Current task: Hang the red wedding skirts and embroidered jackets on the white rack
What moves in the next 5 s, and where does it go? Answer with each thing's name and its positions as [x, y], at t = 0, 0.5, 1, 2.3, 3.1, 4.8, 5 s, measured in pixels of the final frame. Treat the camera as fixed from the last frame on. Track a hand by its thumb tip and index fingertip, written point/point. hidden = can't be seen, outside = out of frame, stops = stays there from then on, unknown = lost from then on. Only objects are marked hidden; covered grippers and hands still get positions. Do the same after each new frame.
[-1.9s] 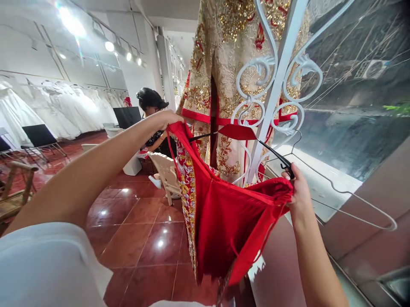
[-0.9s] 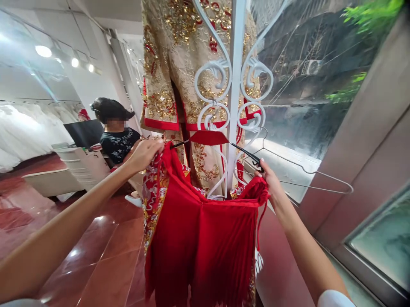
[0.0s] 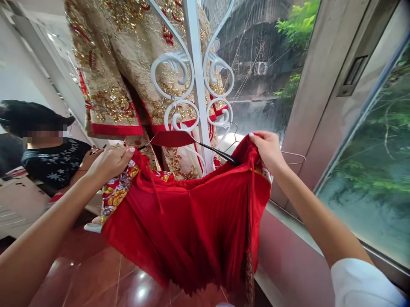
red pleated embroidered skirt: [189, 217] [181, 219] [175, 228] [188, 216] [191, 211] [185, 214] [180, 217]
red and black clothes hanger: [173, 139] [175, 138] [174, 140] [181, 139] [181, 133] [180, 137] [177, 138]
left hand: [132, 151]/[130, 159] [132, 154]/[131, 160] [118, 149]/[107, 167] [130, 160]/[121, 172] [140, 167]/[130, 178] [116, 174]/[117, 175] [96, 159]/[100, 156]
right hand: [249, 134]/[248, 140] [222, 199]/[217, 199] [195, 142]/[188, 139] [234, 150]/[233, 153] [232, 120]/[231, 124] [200, 142]/[205, 146] [199, 145]/[205, 147]

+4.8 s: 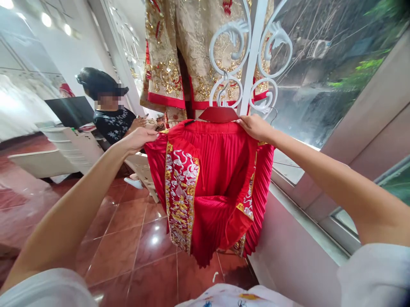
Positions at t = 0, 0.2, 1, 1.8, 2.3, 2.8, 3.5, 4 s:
red pleated embroidered skirt: [210, 183] [205, 184] [191, 180] [216, 183] [217, 182] stops
left hand: [163, 137]/[162, 139] [152, 121]/[153, 120] [136, 107]/[140, 105] [183, 125]/[176, 131] [180, 119]/[178, 125] [202, 181]/[199, 167] [207, 188]/[209, 179] [198, 188]/[198, 185]
right hand: [237, 122]/[239, 127] [236, 125]/[239, 129] [219, 117]/[226, 121] [246, 122]/[243, 128] [242, 121]/[246, 125] [240, 183]/[255, 166] [261, 193]/[256, 185] [249, 191]/[252, 186]

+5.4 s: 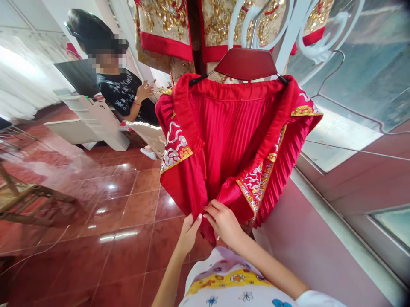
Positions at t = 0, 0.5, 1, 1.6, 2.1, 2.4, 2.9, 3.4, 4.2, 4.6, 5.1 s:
left hand: [202, 215]/[206, 212] [205, 216]/[208, 214] [201, 220]/[202, 219] [207, 217]/[210, 219] [200, 219]/[200, 214] [203, 222]/[207, 217] [200, 222]/[202, 218] [198, 223]/[198, 213] [179, 225]/[175, 220] [182, 227]/[180, 221] [185, 233]/[187, 230]
right hand: [205, 214]/[202, 213] [217, 210]/[212, 208] [212, 213]/[210, 216] [214, 213]/[215, 217] [207, 216]/[210, 221] [214, 221]/[213, 223] [228, 194]/[224, 184] [236, 179]/[232, 183] [205, 157]/[199, 157] [205, 157]/[188, 152] [185, 236]/[196, 231]

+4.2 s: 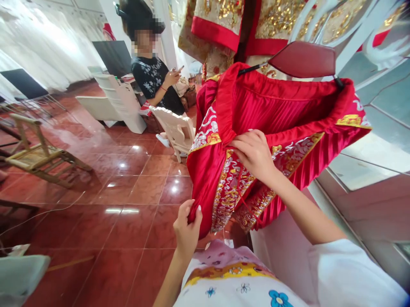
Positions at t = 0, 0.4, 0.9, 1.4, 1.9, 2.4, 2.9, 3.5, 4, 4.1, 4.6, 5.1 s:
red pleated embroidered skirt: [259, 149] [260, 141] [261, 142] [267, 142] [268, 142] [266, 142] [263, 138] [264, 138] [264, 141] [263, 142] [257, 149] [256, 153]
left hand: [197, 208]/[193, 203] [200, 210]/[197, 205] [201, 217]/[202, 214] [209, 220]/[216, 211] [219, 225]/[227, 216] [221, 220]/[227, 216] [218, 219]/[222, 216] [222, 219]/[226, 227] [223, 228]/[226, 237] [220, 224]/[222, 233] [219, 210]/[224, 208] [211, 213]/[218, 211]
right hand: [235, 148]/[228, 148] [235, 148]/[219, 141] [203, 219]/[212, 217] [218, 216]/[222, 220] [239, 219]/[242, 232] [235, 210]/[239, 219] [231, 220]/[230, 219] [232, 215]/[235, 223] [251, 192]/[252, 202] [252, 183]/[254, 191] [251, 148]/[251, 149] [255, 142]/[256, 145]

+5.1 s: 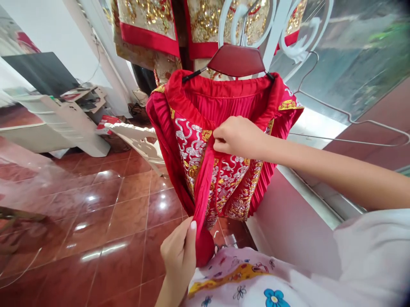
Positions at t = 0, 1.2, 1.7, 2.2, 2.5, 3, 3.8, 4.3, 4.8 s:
red pleated embroidered skirt: [221, 153] [222, 155] [224, 152] [225, 152] [225, 151] [227, 145] [226, 158] [226, 155] [222, 141]
left hand: [192, 228]/[198, 222] [209, 155]/[200, 148] [212, 168]/[208, 156] unknown
right hand: [218, 144]/[220, 146] [220, 142]/[211, 151] [206, 167]/[210, 156] [209, 159]/[214, 160] [213, 157]/[217, 160] [215, 148]/[212, 155] [223, 143]/[217, 139] [282, 109]/[276, 114] [302, 53]/[296, 55]

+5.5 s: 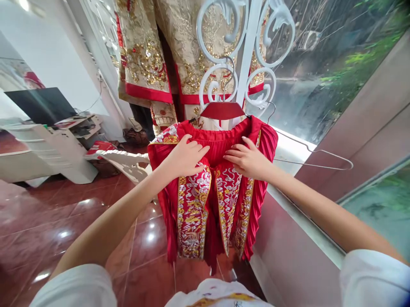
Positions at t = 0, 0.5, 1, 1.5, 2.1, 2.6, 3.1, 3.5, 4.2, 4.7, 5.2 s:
red pleated embroidered skirt: [215, 188] [219, 180] [220, 179] [224, 179] [226, 178] [221, 177] [220, 170] [222, 169] [227, 170] [224, 172] [224, 172]
left hand: [205, 164]/[206, 150] [213, 172]/[217, 171] [219, 170]/[216, 169] [240, 231]/[240, 236] [231, 224]/[228, 209] [228, 202]/[230, 199] [228, 193]/[224, 191] [225, 204]/[218, 207] [145, 231]/[161, 226] [187, 214]/[185, 221] [221, 186]/[214, 178]
right hand: [233, 163]/[223, 159] [226, 181]/[231, 178] [228, 193]/[229, 198] [235, 195]/[235, 204] [238, 211]/[237, 214] [232, 208]/[235, 211] [229, 211]/[233, 215] [234, 210]/[238, 212] [238, 203]/[237, 205] unknown

